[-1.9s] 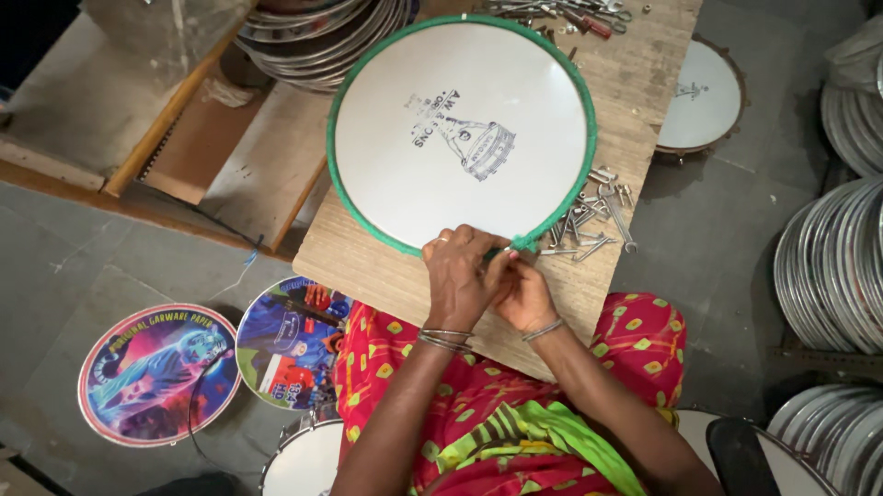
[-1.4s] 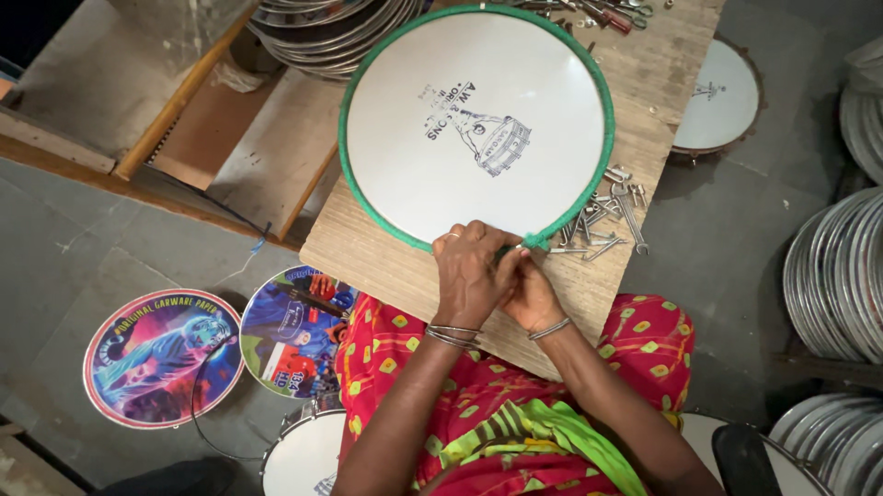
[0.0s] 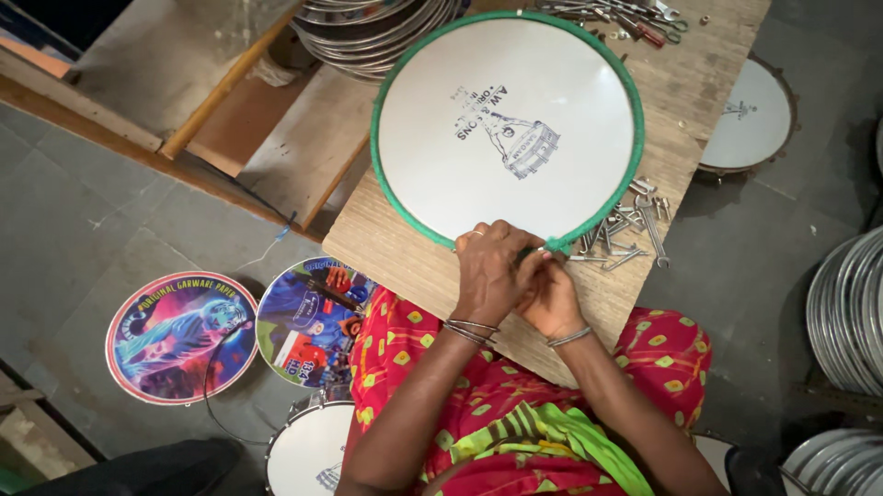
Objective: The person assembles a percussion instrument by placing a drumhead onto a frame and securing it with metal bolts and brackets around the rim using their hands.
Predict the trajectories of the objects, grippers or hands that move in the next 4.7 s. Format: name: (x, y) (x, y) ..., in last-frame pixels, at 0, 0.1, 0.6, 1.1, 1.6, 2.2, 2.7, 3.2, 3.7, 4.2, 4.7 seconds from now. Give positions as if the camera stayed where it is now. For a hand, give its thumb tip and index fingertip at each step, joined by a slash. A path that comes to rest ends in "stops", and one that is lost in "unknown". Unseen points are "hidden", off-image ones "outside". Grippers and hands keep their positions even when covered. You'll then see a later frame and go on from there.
white drum with green rim: (506, 135) (507, 134) (507, 134) (509, 134) (509, 135) (506, 134) (506, 136) (527, 149) (454, 148) (455, 153) (453, 141)
left hand: (545, 254)/(538, 243) (543, 254)/(537, 244) (545, 254)/(538, 245) (546, 256)/(539, 247) (545, 257)/(537, 248) (545, 258)/(537, 247) (546, 258)/(536, 247) (552, 270)/(543, 261) (506, 246)/(501, 242) (504, 252)/(497, 245) (512, 246)/(503, 240)
right hand: (547, 256)/(535, 255) (547, 256)/(539, 254) (544, 251)/(541, 268) (541, 252)/(536, 264) (538, 252)/(536, 266) (541, 257)/(533, 262) (537, 256)/(531, 262) (567, 256)/(553, 252) (481, 187)/(465, 184) (474, 189)/(456, 186) (528, 229)/(504, 225)

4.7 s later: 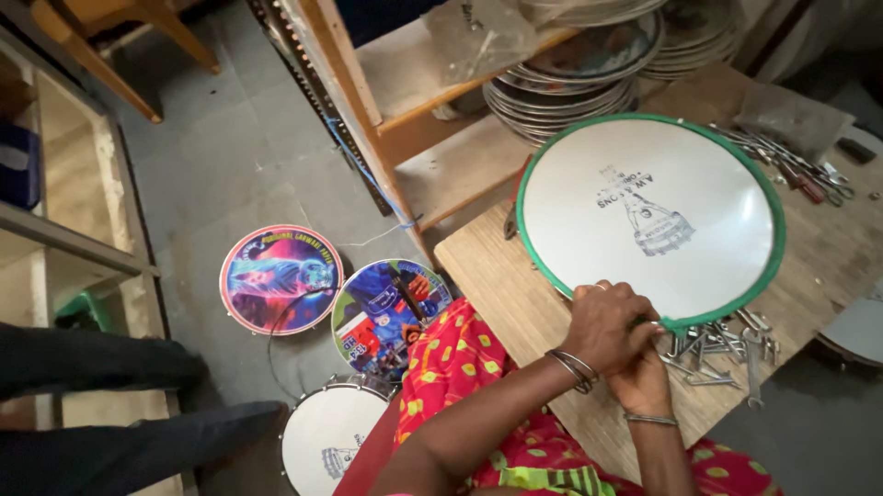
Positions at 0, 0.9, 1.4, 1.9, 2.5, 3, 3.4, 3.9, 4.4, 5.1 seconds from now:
white drum with green rim: (650, 220) (643, 224) hidden hidden (693, 214) (697, 225) (692, 220) (684, 208) (686, 204) (678, 214)
silver tension bolt: (712, 382) (712, 382) (712, 382) (712, 382) (712, 382) (712, 382) (712, 382) (712, 382) (732, 395) (714, 361)
left hand: (661, 332)/(653, 323) (635, 341)/(630, 292) unknown
right hand: (652, 326)/(627, 312) (638, 276)/(624, 263) (620, 260)/(607, 246) (610, 289)/(600, 273) (739, 404)/(710, 392) (757, 439)/(731, 429) (754, 437)/(729, 427) (760, 420)/(754, 419) (739, 407)/(736, 397) (735, 367)/(730, 361)

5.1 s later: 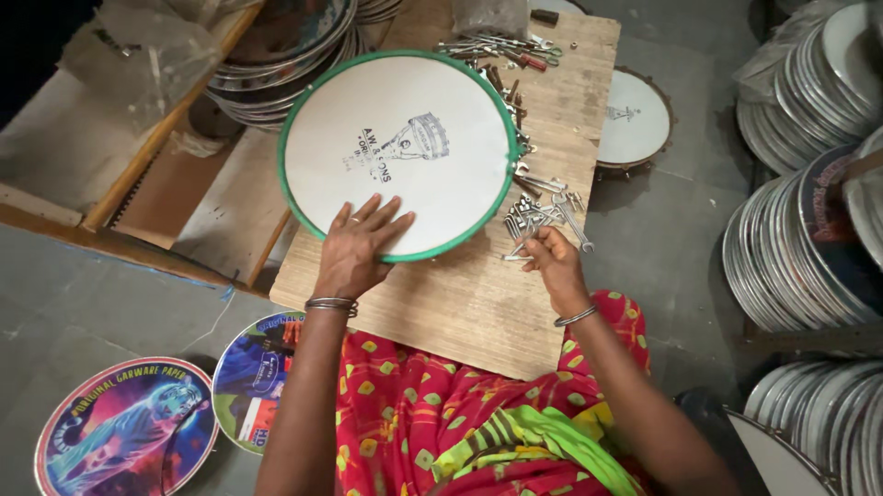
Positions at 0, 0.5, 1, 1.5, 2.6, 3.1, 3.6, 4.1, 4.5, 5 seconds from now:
silver tension bolt: (521, 244) (488, 243) (485, 239) (479, 241) (466, 245) (462, 244) (465, 241) hidden hidden hidden
left hand: (395, 257)/(412, 213) (391, 265)/(408, 219) (395, 262)/(411, 217) (440, 279)/(434, 223) (469, 249)/(463, 237) (466, 248)/(459, 237) stops
right hand: (530, 241)/(524, 239) (497, 246)/(492, 238) (493, 243)/(486, 236) (487, 245)/(482, 238) (524, 272)/(522, 267) (467, 254)/(456, 253) (548, 233)/(546, 228) (531, 233)/(532, 235) (487, 252)/(481, 248) (470, 250)/(464, 247)

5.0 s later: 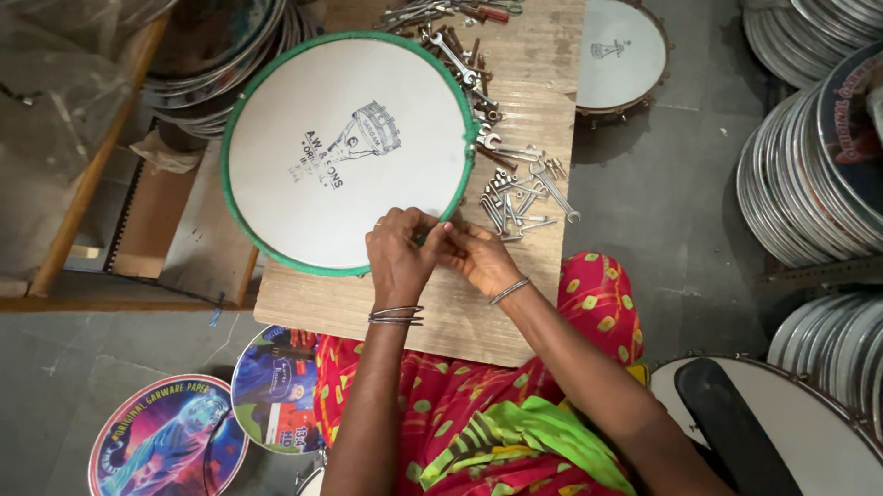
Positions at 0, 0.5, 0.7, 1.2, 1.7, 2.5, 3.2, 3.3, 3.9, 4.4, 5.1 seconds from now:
right hand: (452, 229)/(445, 226) (451, 224)/(442, 225) (453, 227)/(444, 227) (456, 229)/(440, 230) (454, 230)/(438, 239) (453, 231)/(445, 246) (459, 234)/(453, 247) (459, 236)/(443, 242) (454, 234)/(457, 248) (453, 224)/(442, 236) (438, 234)/(447, 228)

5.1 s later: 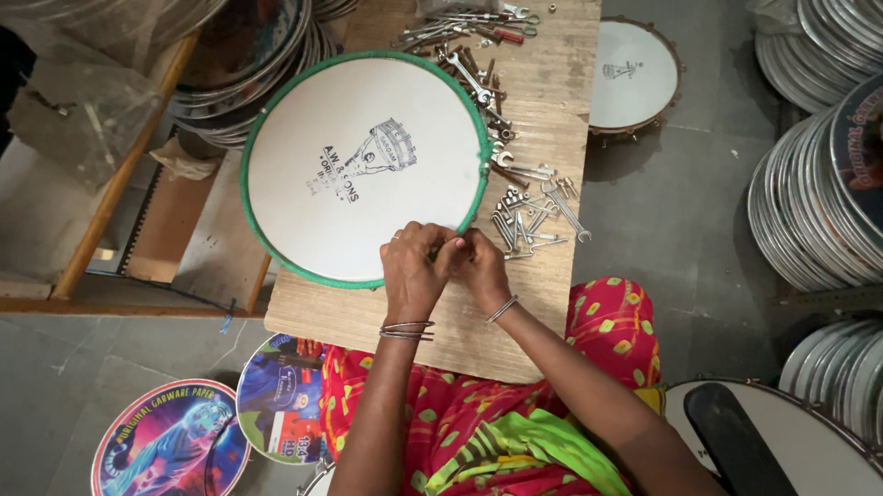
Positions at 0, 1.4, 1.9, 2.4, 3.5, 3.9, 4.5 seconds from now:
right hand: (449, 249)/(458, 243) (458, 248)/(458, 245) (459, 246)/(466, 252) (460, 249)/(457, 246) (463, 243)/(467, 260) (458, 247)/(453, 256) (457, 252)/(460, 269)

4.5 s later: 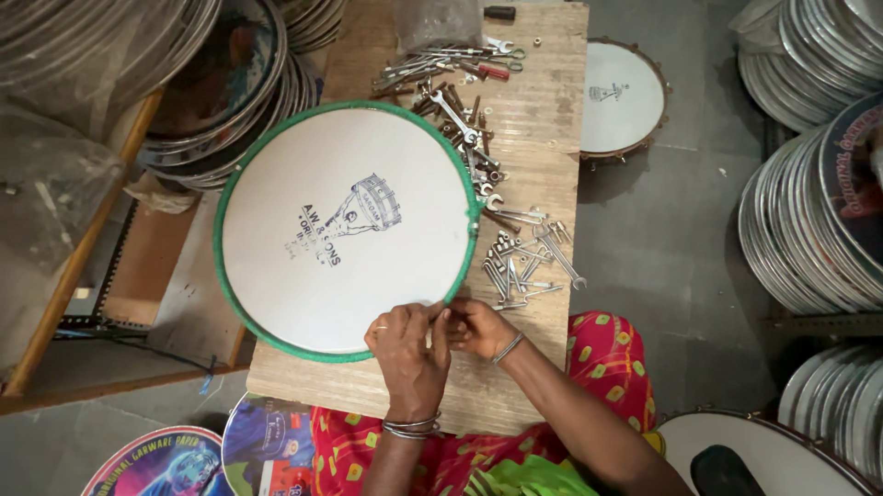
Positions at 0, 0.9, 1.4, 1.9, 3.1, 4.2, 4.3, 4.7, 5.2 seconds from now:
white drum with green rim: (345, 231) (342, 237) (346, 238) (348, 239) (351, 237) (349, 226) (349, 226) (349, 219) (361, 214)
silver tension bolt: hidden (439, 311) (441, 298) (450, 299) (455, 304) (457, 295) (457, 295) hidden hidden
small silver nut: hidden hidden hidden hidden (468, 325) (481, 316) (484, 309) (501, 319) hidden
left hand: (443, 313)/(437, 306) (442, 322)/(435, 309) (445, 318)/(435, 306) (448, 325)/(436, 313) (441, 325)/(440, 310) (353, 286)/(345, 271) (287, 284)/(278, 274) (245, 273)/(230, 267) (272, 291)/(296, 275)
right hand: (450, 296)/(454, 315) (455, 299)/(442, 301) (454, 293)/(452, 306) (461, 291)/(455, 301) (455, 320)/(458, 305) (484, 319)/(480, 306) (488, 311)/(484, 298) (498, 203)/(481, 200) (508, 165)/(484, 172)

